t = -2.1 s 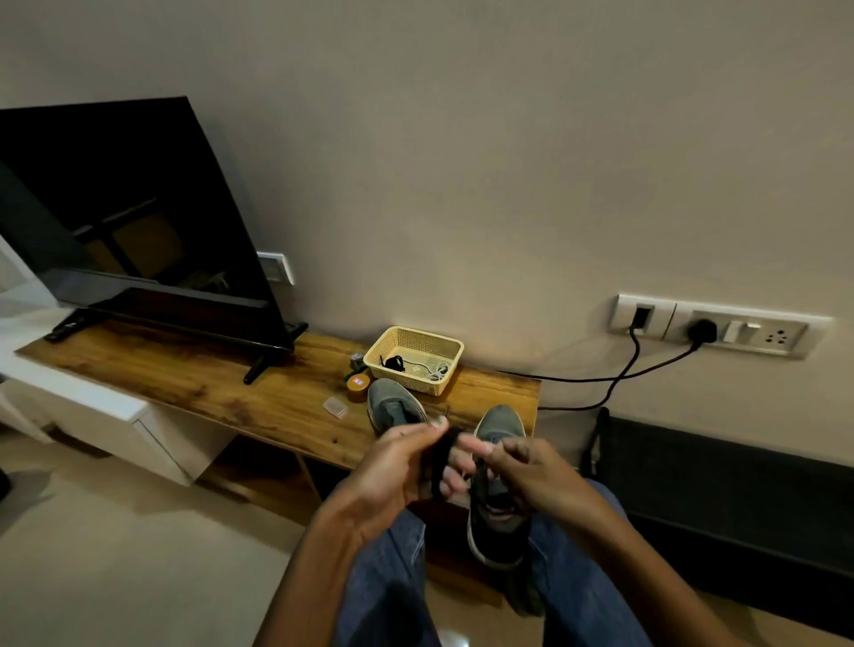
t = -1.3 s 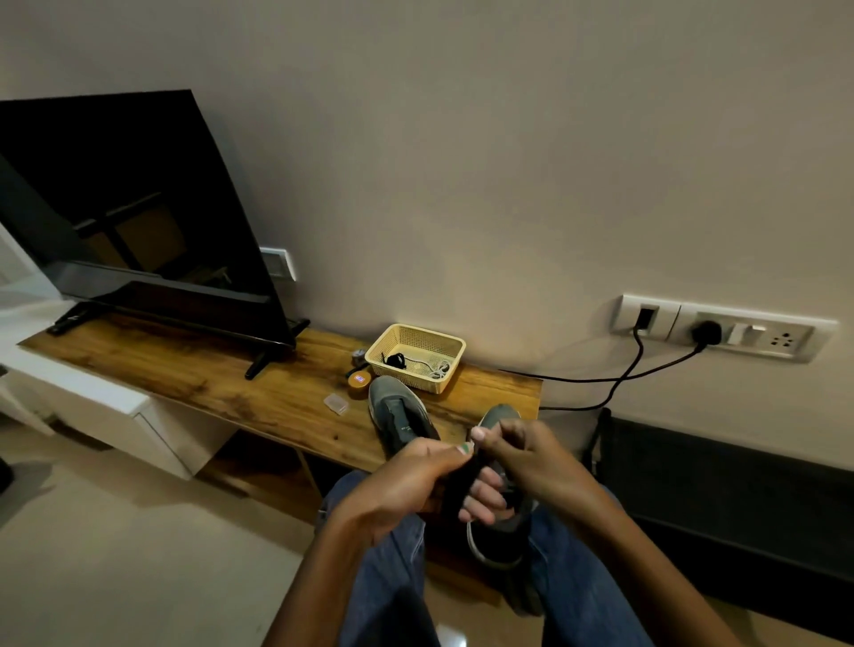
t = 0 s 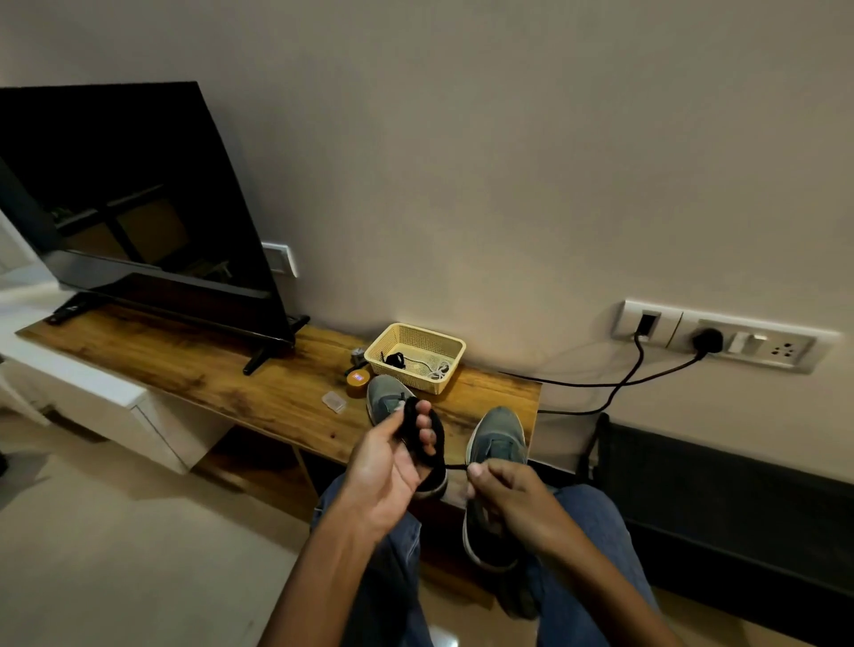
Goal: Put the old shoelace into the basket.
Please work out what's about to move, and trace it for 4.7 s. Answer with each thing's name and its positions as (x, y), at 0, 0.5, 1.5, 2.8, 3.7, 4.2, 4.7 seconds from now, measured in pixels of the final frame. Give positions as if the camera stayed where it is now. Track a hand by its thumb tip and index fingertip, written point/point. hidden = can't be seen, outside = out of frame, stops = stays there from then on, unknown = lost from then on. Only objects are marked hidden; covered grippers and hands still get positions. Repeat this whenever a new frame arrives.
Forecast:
black shoelace: (423, 436) (447, 465) (448, 453) (450, 449) (462, 459) (451, 449) (441, 446)
left hand: (406, 405)/(432, 405) (449, 426)/(476, 449) (432, 405)/(455, 445) (425, 403)/(438, 445) (439, 412)/(454, 451) (424, 407)/(440, 446) (417, 404)/(434, 438)
right hand: (467, 463)/(467, 498) (471, 433)/(467, 436) (454, 449)/(441, 448) (485, 430)/(473, 427) (470, 457)/(447, 457) (447, 464)/(441, 457) (458, 444)/(459, 443)

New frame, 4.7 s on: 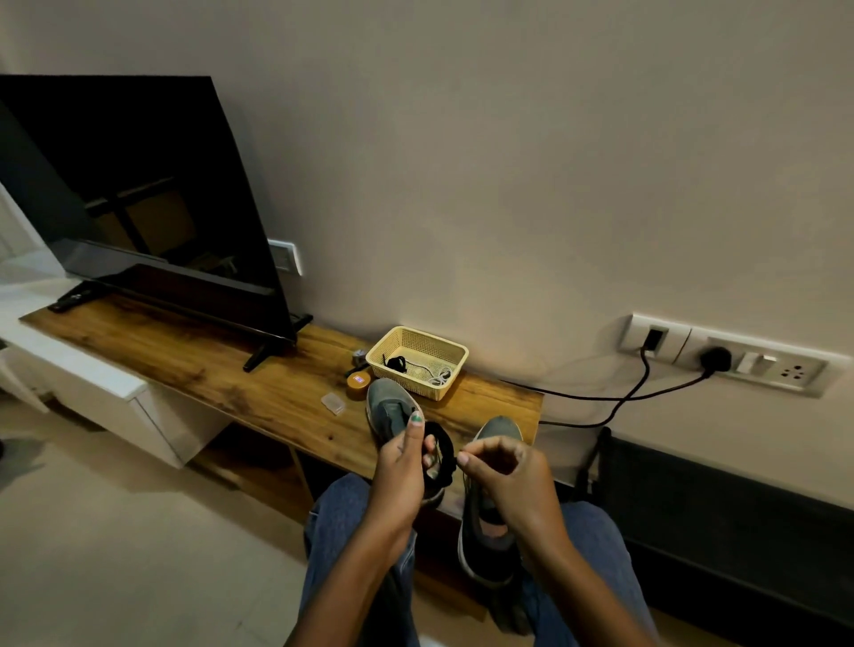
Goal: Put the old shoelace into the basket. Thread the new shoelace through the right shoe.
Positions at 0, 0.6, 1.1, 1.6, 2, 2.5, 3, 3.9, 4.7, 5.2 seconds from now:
black shoelace: (440, 458) (436, 396) (417, 338) (403, 354) stops
white shoelace: (435, 376) (435, 376) (435, 376) (435, 376) (433, 373) (434, 373) (466, 346) (489, 367) (480, 377) (493, 372)
left hand: (418, 413)/(434, 449) (421, 373)/(441, 391) (391, 341)/(394, 346) (405, 349)/(406, 348) (413, 356)/(415, 353) (416, 357)/(422, 353) (465, 365)/(471, 362) (471, 375)/(466, 394) (489, 377)/(495, 377) (461, 361)/(463, 360)
right hand: (458, 457)/(460, 456) (436, 397)/(432, 391) (420, 341)/(424, 341) (415, 348)/(416, 350) (446, 377)/(439, 366) (437, 367)/(440, 363) (477, 364)/(478, 357) (513, 370)/(507, 367) (495, 370)/(492, 363) (518, 365)/(517, 360)

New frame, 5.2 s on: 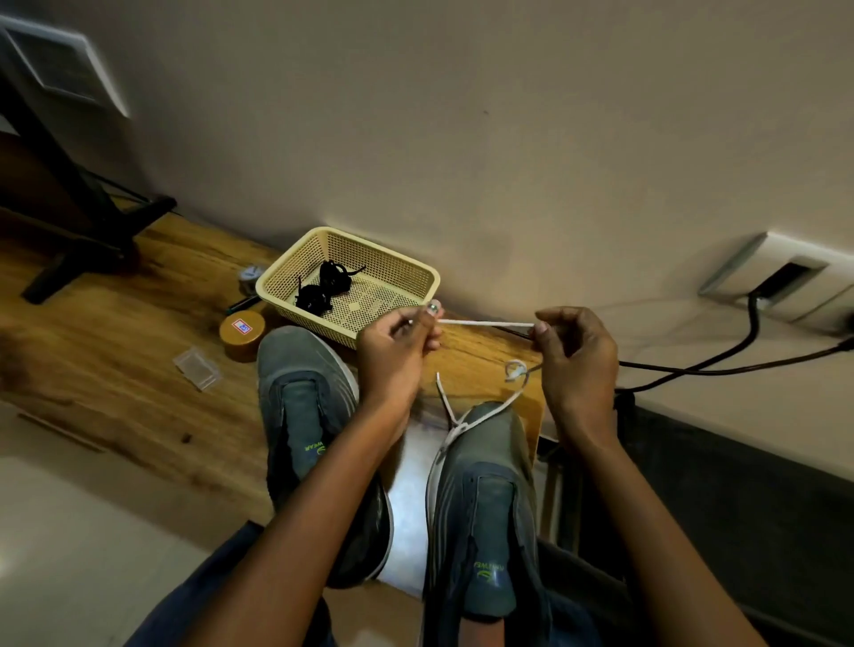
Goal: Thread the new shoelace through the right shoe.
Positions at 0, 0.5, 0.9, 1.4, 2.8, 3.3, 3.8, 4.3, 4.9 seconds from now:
white shoelace: (507, 360) (511, 346) (468, 331) (486, 340) (480, 372) stops
grey sneaker: (486, 547) (486, 547) (486, 547) (486, 547) (491, 585) (493, 582) stops
left hand: (431, 311)/(436, 311) (278, 286)/(272, 272) (443, 306)/(440, 295) (478, 335)/(497, 316) (512, 466)/(511, 471) (525, 490)/(509, 473) (515, 469)/(507, 464) (525, 491)/(515, 473) (521, 490)/(512, 476)
right hand: (539, 322)/(538, 312) (565, 351)/(570, 328) (505, 327)/(499, 319) (496, 337)/(471, 356) (533, 526)/(511, 506) (530, 522)/(506, 495) (535, 518)/(512, 510) (533, 521)/(507, 505) (532, 522)/(517, 508)

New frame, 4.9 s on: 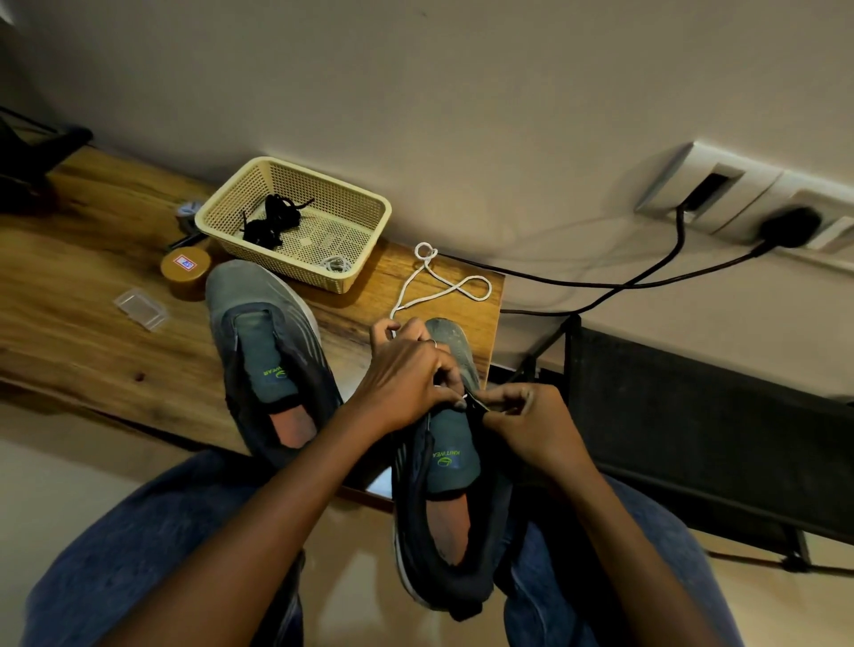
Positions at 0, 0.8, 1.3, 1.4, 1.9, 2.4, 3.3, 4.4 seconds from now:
left hand: (472, 394)/(464, 384) (470, 377)/(458, 370) (451, 374)/(461, 370) (456, 373)/(454, 367) (460, 376)/(460, 375) (466, 372)/(459, 352) (461, 366)/(454, 370) (460, 373)/(473, 366)
right hand: (483, 420)/(467, 407) (478, 407)/(464, 393) (477, 400)/(465, 395) (478, 401)/(465, 394) (479, 409)/(465, 395) (472, 383)/(460, 371) (473, 396)/(462, 388) (475, 396)/(461, 388)

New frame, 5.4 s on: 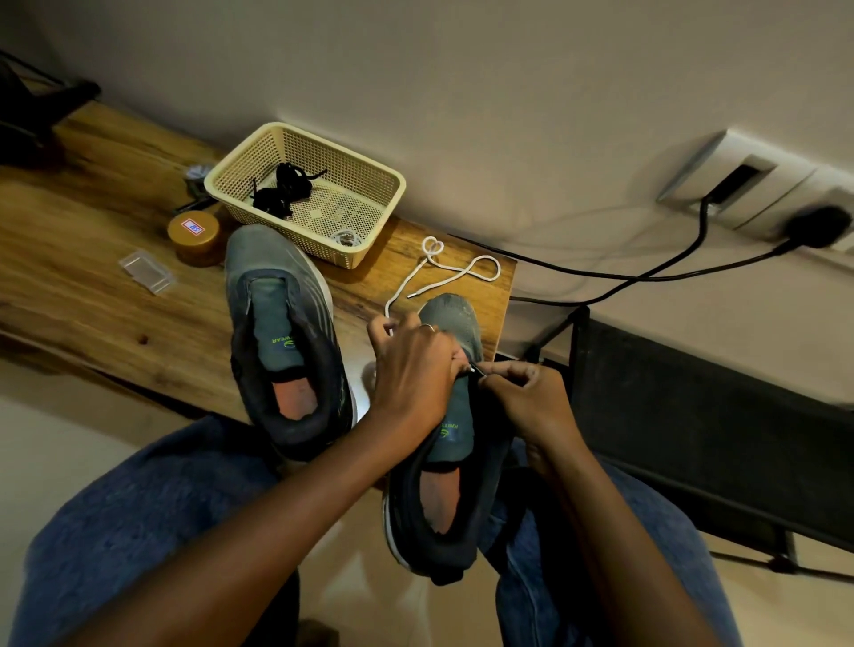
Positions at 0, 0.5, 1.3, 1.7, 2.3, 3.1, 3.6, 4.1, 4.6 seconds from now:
left hand: (455, 347)/(456, 364) (460, 349)/(454, 354) (470, 362)/(462, 364) (473, 371)/(464, 355) (461, 355)/(469, 341) (444, 365)/(458, 360) (437, 378)/(459, 367) (460, 364)/(468, 353) (456, 371)/(459, 365)
right hand: (478, 380)/(467, 370) (480, 376)/(466, 369) (476, 387)/(464, 377) (472, 383)/(463, 387) (472, 376)/(464, 377) (472, 388)/(464, 381) (470, 381)/(467, 376) (468, 378)/(461, 375) (469, 379)/(463, 387)

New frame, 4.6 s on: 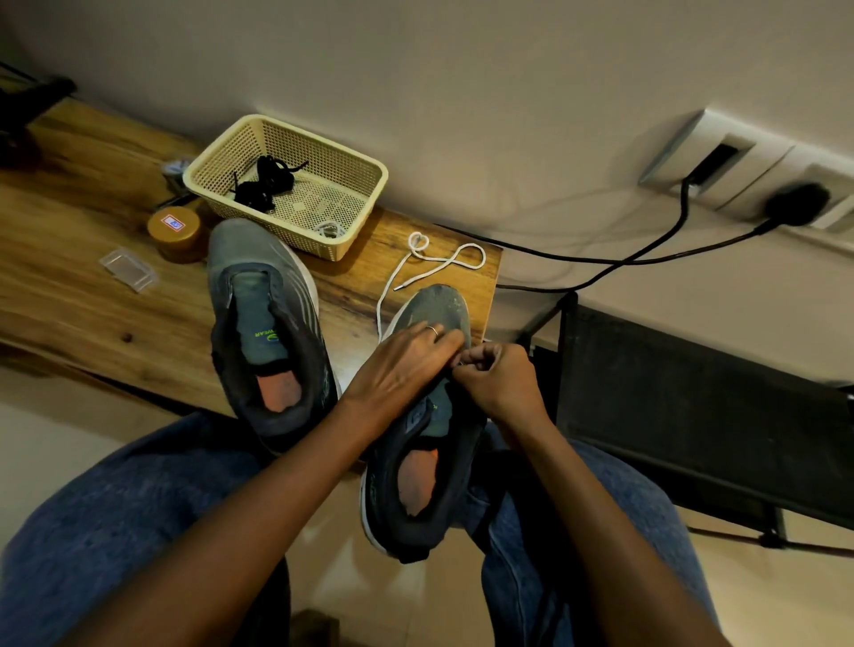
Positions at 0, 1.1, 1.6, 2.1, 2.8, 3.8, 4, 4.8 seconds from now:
left hand: (442, 359)/(445, 354) (445, 356)/(448, 354) (454, 350)/(447, 336) (444, 350)/(444, 346) (450, 347)/(443, 354) (446, 351)/(450, 349) (438, 357)/(453, 347) (447, 357)/(442, 356)

